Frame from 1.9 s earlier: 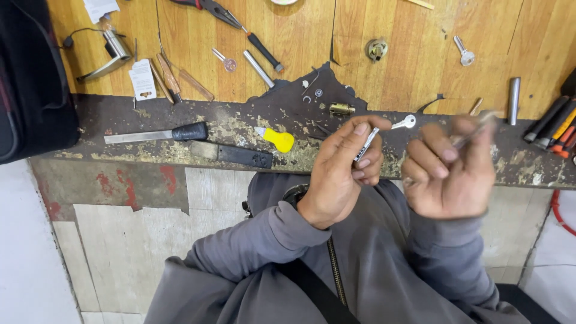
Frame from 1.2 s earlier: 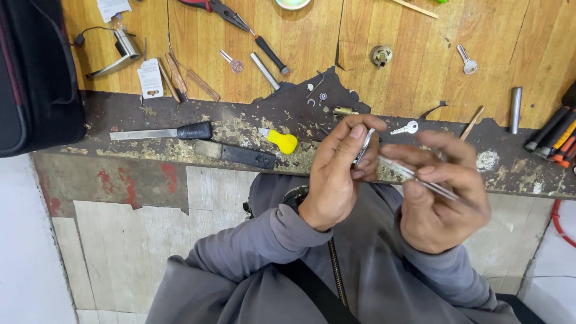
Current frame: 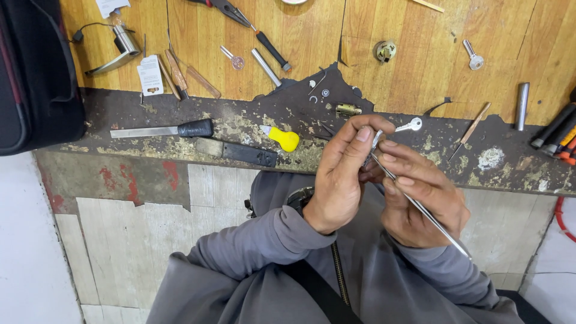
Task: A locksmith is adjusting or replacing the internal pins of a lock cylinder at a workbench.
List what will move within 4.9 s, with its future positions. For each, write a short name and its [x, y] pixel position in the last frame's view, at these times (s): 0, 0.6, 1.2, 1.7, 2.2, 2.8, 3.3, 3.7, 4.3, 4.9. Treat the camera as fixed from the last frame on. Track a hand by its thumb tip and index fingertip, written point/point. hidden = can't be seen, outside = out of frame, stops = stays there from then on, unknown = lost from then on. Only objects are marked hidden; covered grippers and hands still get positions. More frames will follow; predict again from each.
silver lock cylinder: [373, 148] [374, 147] [373, 146] [374, 149] [373, 150] [375, 151] [374, 151] [377, 155] stops
steel tweezers: [420, 206] [419, 206] [419, 204] [418, 207] [427, 199] [425, 200] [426, 200] [457, 178] [425, 159] [403, 145]
left hand: [368, 132]/[390, 132] [369, 131]/[390, 134] [368, 129]/[390, 134] [371, 132]/[391, 135] [370, 132]/[392, 136] [373, 133]/[395, 136] [373, 132]/[393, 137] [374, 135]/[397, 132] [382, 143]/[410, 128] [382, 140]/[404, 141]
right hand: [388, 183]/[402, 180] [383, 182]/[398, 184] [384, 177]/[398, 181] [385, 180]/[398, 184] [394, 180]/[409, 178] [394, 178]/[406, 178] [397, 183]/[413, 180] [422, 161]/[437, 155] [432, 142]/[395, 142] [403, 137]/[381, 145]

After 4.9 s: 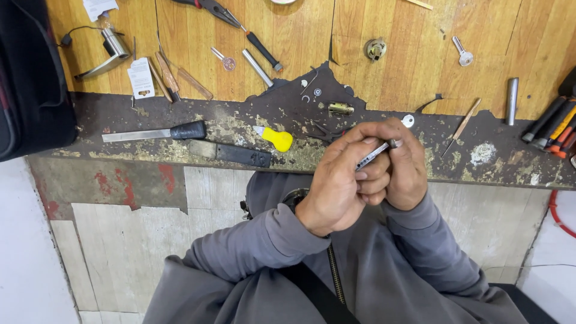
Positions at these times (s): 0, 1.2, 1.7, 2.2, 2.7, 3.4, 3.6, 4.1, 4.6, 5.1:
silver lock cylinder: [372, 156] [370, 158] [372, 160] [361, 153] [360, 150] stops
steel tweezers: [395, 143] [389, 150] [399, 139] [444, 189] [419, 201] [407, 203] [408, 201] [414, 192] stops
left hand: [373, 138]/[395, 139] [373, 145]/[384, 149] [373, 138]/[397, 133] [359, 134]/[383, 136] [357, 130]/[377, 135] stops
right hand: [394, 135]/[374, 143] [387, 135]/[373, 150] [401, 124]/[376, 140] [451, 202]/[410, 169] [382, 184]/[389, 177] [372, 181]/[380, 176] [374, 181]/[380, 174] [381, 176]/[389, 171] stops

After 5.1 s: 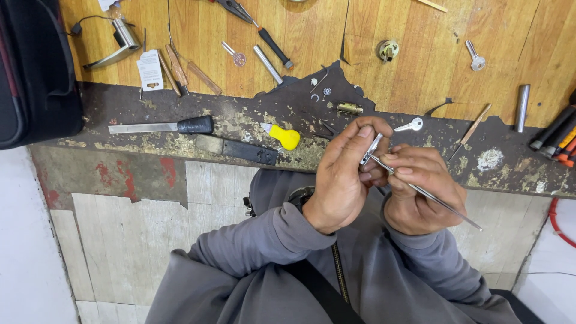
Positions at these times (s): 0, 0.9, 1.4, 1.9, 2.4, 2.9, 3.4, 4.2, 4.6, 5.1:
silver lock cylinder: [372, 149] [376, 158] [371, 154] [366, 149] [362, 144] [371, 142] [379, 133] [396, 149] stops
steel tweezers: [425, 193] [439, 203] [434, 198] [428, 191] [424, 172] [456, 170] hidden hidden hidden hidden
left hand: [370, 130]/[387, 136] [374, 136]/[397, 145] [371, 134]/[392, 141] [368, 130]/[387, 139] [362, 128]/[380, 134] [370, 125]/[388, 127] [372, 122]/[377, 116] [399, 159]/[402, 142] [399, 156]/[404, 142] [403, 161]/[406, 141]
right hand: [392, 174]/[400, 172] [409, 187]/[415, 182] [403, 182]/[408, 177] [399, 178]/[405, 172] [398, 163]/[407, 157] [441, 164]/[438, 153] [366, 151]/[388, 136] [398, 156]/[409, 143] stops

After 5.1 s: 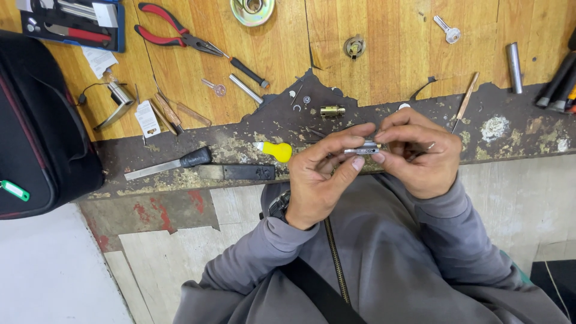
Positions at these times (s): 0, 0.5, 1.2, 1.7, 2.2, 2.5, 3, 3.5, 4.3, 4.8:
silver lock cylinder: [363, 148] [360, 148] [359, 148] [352, 137] [327, 152] [329, 160] [330, 162] [327, 164] [314, 173] [313, 179]
steel tweezers: hidden hidden hidden hidden [412, 140] [400, 145] [416, 127] [388, 121] stops
small black-handled pliers: hidden hidden hidden hidden [340, 142] [340, 142] [340, 142] [340, 142] [338, 143] [366, 181]
left hand: [368, 160]/[367, 140] [366, 160]/[365, 138] [364, 158]/[363, 137] [352, 145]/[349, 119] [321, 149]/[346, 143] [320, 156]/[333, 149] [325, 155]/[339, 160] [323, 162]/[337, 159] [309, 169]/[329, 168] [309, 180]/[318, 185]
right hand: [371, 151]/[376, 137] [370, 152]/[374, 138] [368, 152]/[372, 139] [360, 145]/[365, 135] [415, 129]/[370, 141] [373, 151]/[369, 144] [399, 129]/[384, 132] [380, 130]/[381, 121] [345, 159]/[353, 147] [396, 175]/[415, 183]

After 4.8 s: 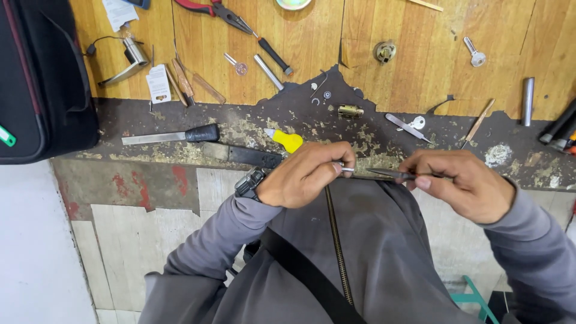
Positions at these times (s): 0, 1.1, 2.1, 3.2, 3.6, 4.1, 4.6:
silver lock cylinder: [341, 167] hidden [345, 159] hidden hidden hidden [413, 56]
small black-handled pliers: [403, 176] [416, 273] [364, 137] hidden hidden [366, 152] [366, 152]
left hand: [337, 167]/[344, 174] [353, 267]/[356, 266] [347, 161]/[370, 156] [392, 134]/[394, 119] [444, 61]/[428, 44] [423, 55]/[421, 37] [417, 69]/[450, 36]
right hand: [418, 178]/[433, 190] [420, 286]/[436, 285] [361, 145]/[377, 147] [412, 111]/[402, 69] [410, 84]/[404, 42] [416, 18]/outside [440, 26]/outside

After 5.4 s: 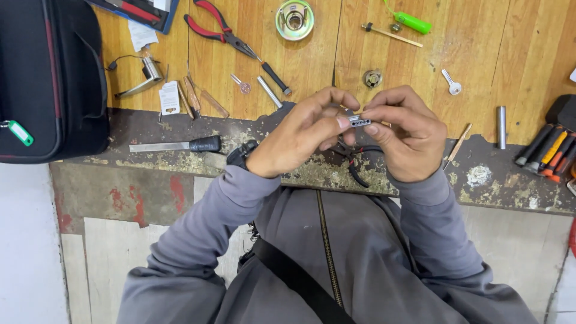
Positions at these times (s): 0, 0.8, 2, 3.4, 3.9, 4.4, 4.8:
silver lock cylinder: [358, 121] [351, 115] [382, 125] [319, 105] [324, 108] [323, 109] [334, 115]
steel tweezers: hidden hidden hidden [395, 138] [388, 140] [391, 147] [437, 136]
left hand: [344, 124]/[360, 109] [358, 129]/[357, 106] [366, 124]/[379, 110] [327, 113]/[323, 95] [329, 116]/[326, 100] [329, 117]/[327, 102] [340, 125]/[338, 109]
right hand: [366, 121]/[364, 111] [360, 120]/[361, 111] [382, 85]/[364, 65] [394, 154]/[406, 145] [390, 154]/[399, 149] [396, 160]/[400, 152] [427, 141]/[433, 134]

